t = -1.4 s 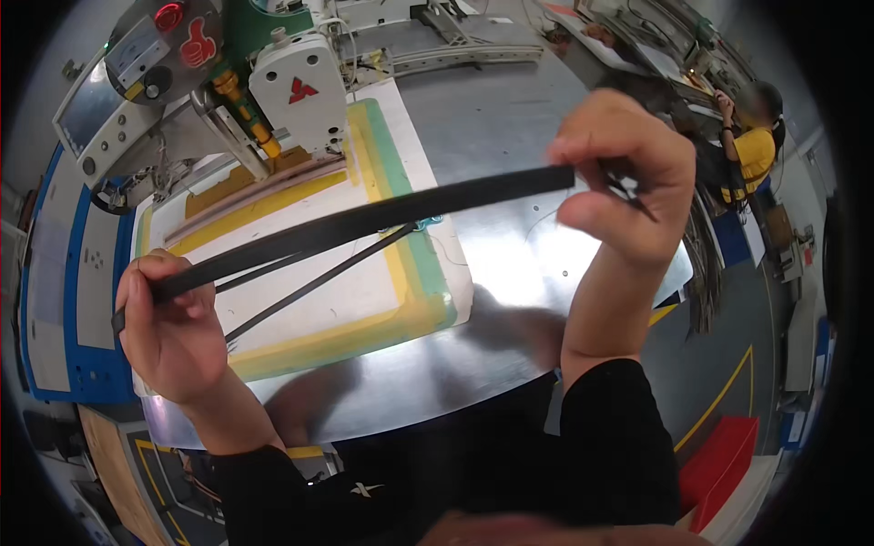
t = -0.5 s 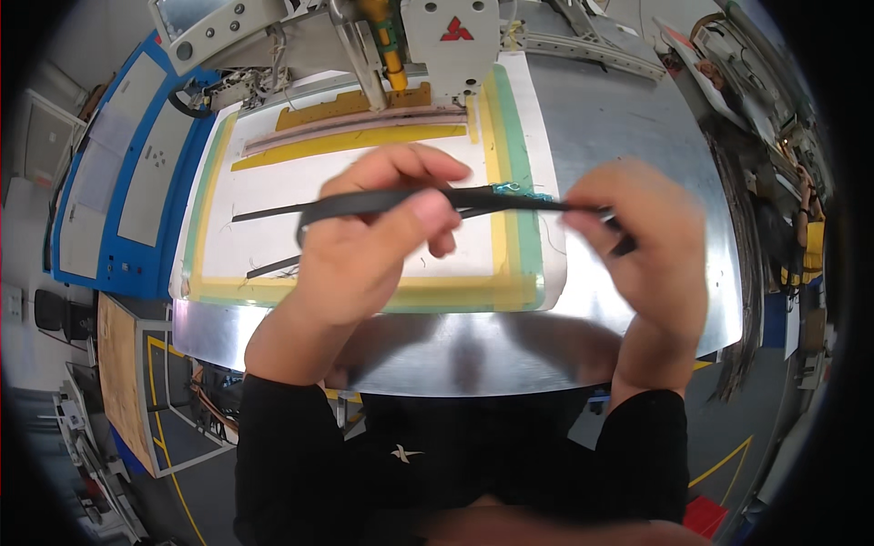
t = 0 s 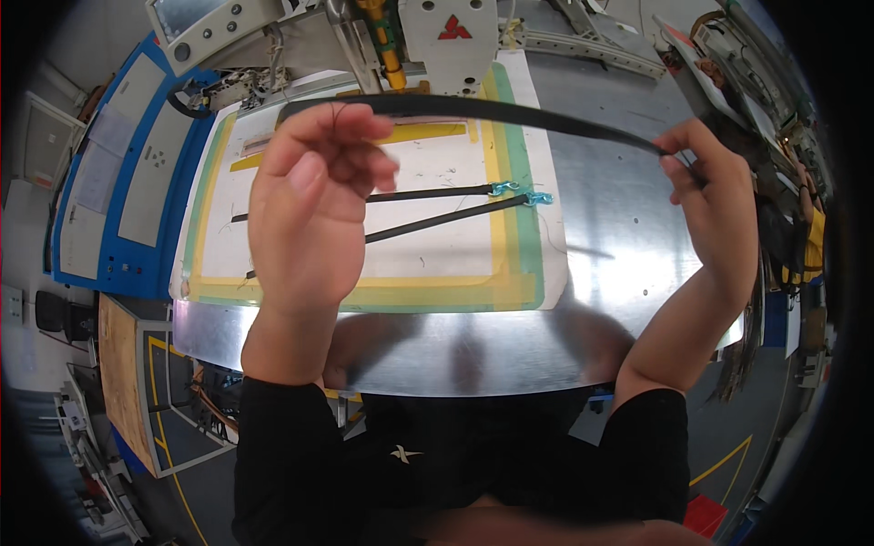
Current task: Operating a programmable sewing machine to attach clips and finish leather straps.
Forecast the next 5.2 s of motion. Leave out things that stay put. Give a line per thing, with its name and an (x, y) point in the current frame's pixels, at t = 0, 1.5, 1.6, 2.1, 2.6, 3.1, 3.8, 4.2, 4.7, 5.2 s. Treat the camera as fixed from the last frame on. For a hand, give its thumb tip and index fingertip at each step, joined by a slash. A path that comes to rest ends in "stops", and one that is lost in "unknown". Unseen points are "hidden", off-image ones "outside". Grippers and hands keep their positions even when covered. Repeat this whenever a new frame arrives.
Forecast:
black leather strap with blue clip: (457, 108) (488, 227) (490, 234) (498, 237) (510, 225) (506, 248) (503, 250) (495, 263) (494, 264) (493, 245)
black thread snips: (694, 171) (575, 248) (579, 249) (607, 258) (616, 251) (612, 269) (614, 285) (588, 275) (601, 272) (593, 251)
left hand: (288, 167)/(341, 99) (372, 193)/(421, 230) (356, 190)/(407, 234) (352, 191)/(384, 247) (355, 196)/(415, 191) (460, 257)/(451, 220) (463, 261)/(460, 230) (459, 249)/(450, 241) (439, 237)/(466, 242) (431, 232)/(468, 232)
right hand: (670, 163)/(677, 154) (517, 259)/(509, 206) (508, 271)/(501, 221) (532, 277)/(525, 230) (543, 265)/(533, 225) (531, 280)/(523, 236) (533, 279)/(529, 234) (519, 279)/(533, 253) (527, 282)/(534, 263) (530, 246)/(536, 232)

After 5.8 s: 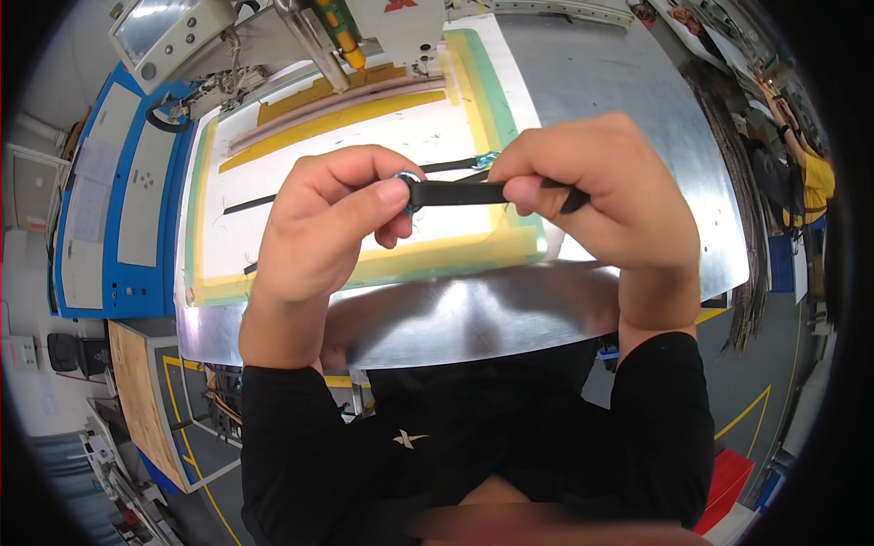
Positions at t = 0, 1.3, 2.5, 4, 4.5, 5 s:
black leather strap with blue clip: (462, 194) (490, 125) (475, 72) (491, 70) stops
black thread snips: (572, 199) (534, 152) (464, 91) (455, 100) stops
left hand: (394, 184)/(421, 188) (419, 124)/(418, 137) (409, 99)/(408, 88) (397, 105)/(414, 91) stops
right hand: (505, 193)/(505, 180) (498, 167)/(501, 137) (464, 92)/(446, 86) (458, 90)/(439, 91) stops

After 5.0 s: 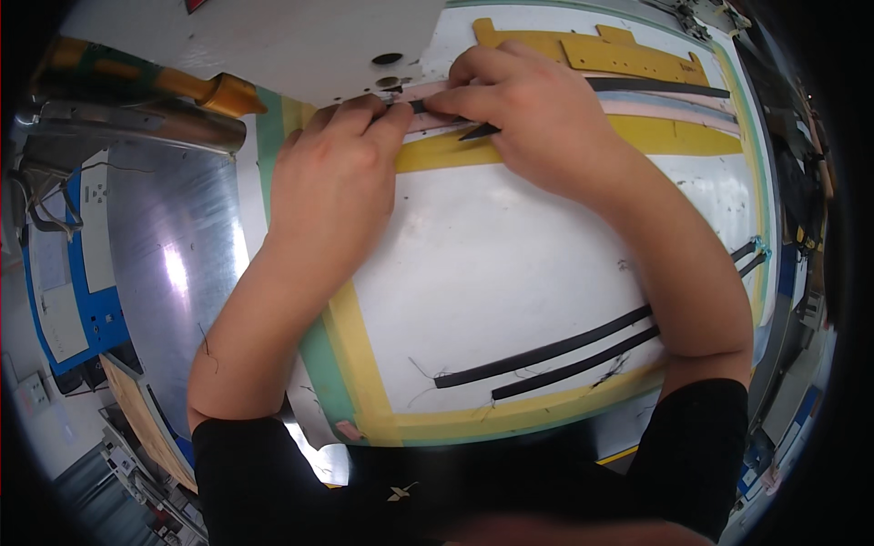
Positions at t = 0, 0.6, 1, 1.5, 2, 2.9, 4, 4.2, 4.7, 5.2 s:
black leather strap with blue clip: (560, 86) (614, 89) (593, 91) (594, 89) (596, 88) (581, 92) (588, 94) (584, 93) (593, 93) (594, 97)
black thread snips: (479, 131) (494, 131) (669, 132) (729, 135) (730, 134) (451, 141) (460, 131) (459, 133) (466, 136) hidden
left hand: (367, 148)/(396, 109) (363, 142)/(398, 98) (365, 144)/(396, 100) (363, 152)/(396, 98) (381, 148)/(401, 101) (378, 171)/(376, 130) (405, 170)/(391, 110) stops
right hand: (496, 114)/(440, 104) (524, 129)/(516, 119) (687, 133)/(667, 108) (740, 145)/(728, 118) (735, 138)/(728, 118) (475, 147)/(449, 112) (483, 124)/(458, 112) (482, 125)/(455, 112) (492, 127)/(457, 110) unknown

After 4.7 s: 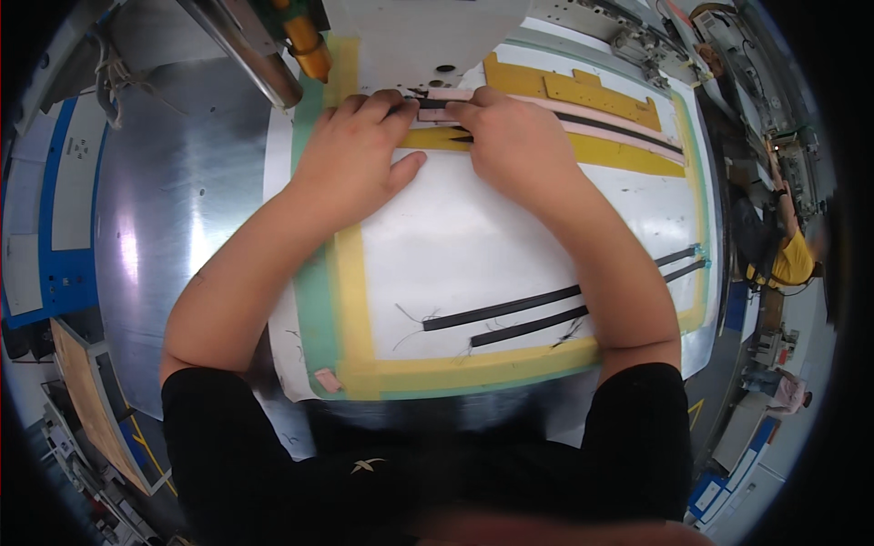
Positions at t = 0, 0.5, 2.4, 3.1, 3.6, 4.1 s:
black leather strap with blue clip: (563, 116) (563, 118) (579, 123) (571, 121) (573, 122) (580, 121)

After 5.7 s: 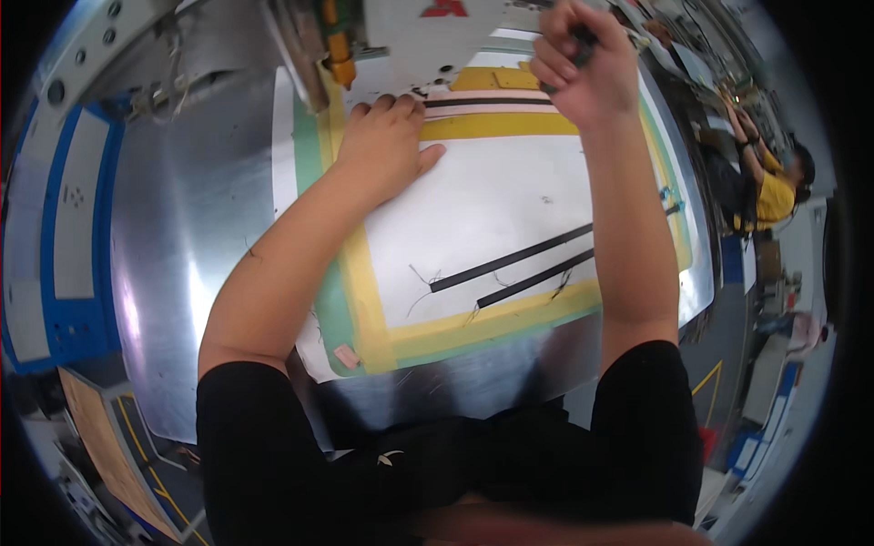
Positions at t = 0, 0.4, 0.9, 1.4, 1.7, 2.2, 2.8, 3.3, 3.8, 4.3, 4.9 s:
black leather strap with blue clip: (519, 101) (509, 102) (557, 103) (528, 100) (528, 101) (532, 101) (527, 102) (526, 101) (508, 101) (517, 101) (505, 102)
black thread snips: (579, 52) (555, 84) (518, 99) (480, 116) (468, 118) (446, 108) (441, 109) (477, 94) (524, 92) (500, 112) (484, 113)
left hand: (432, 148)/(416, 108) (439, 145)/(420, 112) (440, 148)/(420, 117) (432, 141)/(421, 110) (417, 123)/(412, 119) (414, 116)/(402, 126) (418, 118)/(403, 125) (447, 151)/(429, 154) (430, 147)/(418, 129) (425, 145)/(412, 111) (375, 98)/(362, 94)
right hand: (585, 4)/(555, 5) (545, 42)/(531, 38) (436, 101)/(434, 95) (455, 142)/(452, 137) (450, 141)/(438, 120) (447, 122)/(446, 106) (441, 114)/(446, 105) (452, 93)/(445, 113) (492, 99)/(482, 109) (495, 116)/(497, 112) (490, 119)/(487, 112)

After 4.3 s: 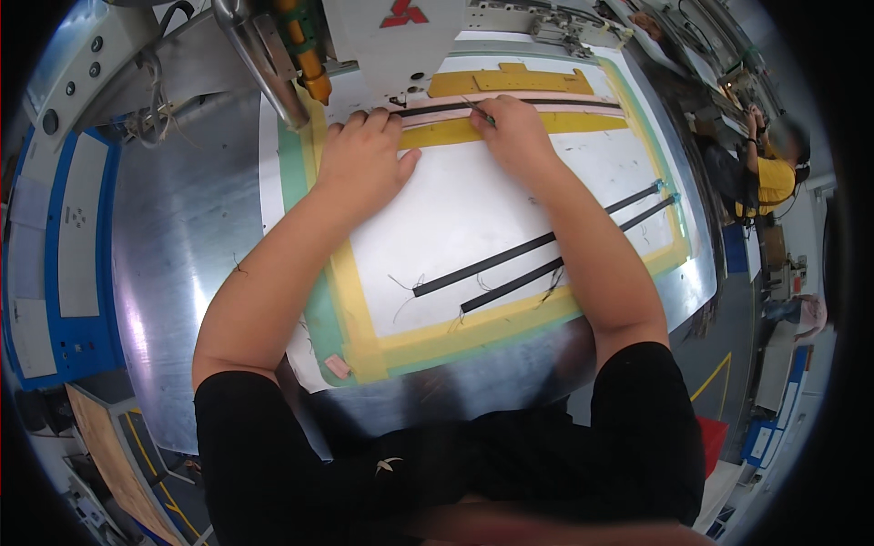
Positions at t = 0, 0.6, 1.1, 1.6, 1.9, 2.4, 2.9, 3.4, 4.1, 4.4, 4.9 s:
black leather strap with blue clip: (498, 102) (487, 105) (492, 107) (494, 103) (498, 103) (498, 104) (498, 104) (499, 102) (479, 99) (473, 99) (471, 93)
black thread snips: (482, 115) (466, 117) (474, 114) (473, 113) (478, 114) (455, 152) (436, 159) (470, 117) (614, 114) (617, 111) (631, 108)
left hand: (409, 153)/(394, 120) (348, 111)/(335, 107) unknown
right hand: (477, 119)/(480, 115) (473, 123)/(470, 115) (474, 120)/(471, 111) (472, 116)/(472, 112) (473, 117)/(472, 111) (459, 160)/(451, 151) (449, 165)/(441, 152) (492, 124)/(474, 116) (626, 122)/(609, 105) (627, 116)/(614, 103) (634, 109)/(635, 111)

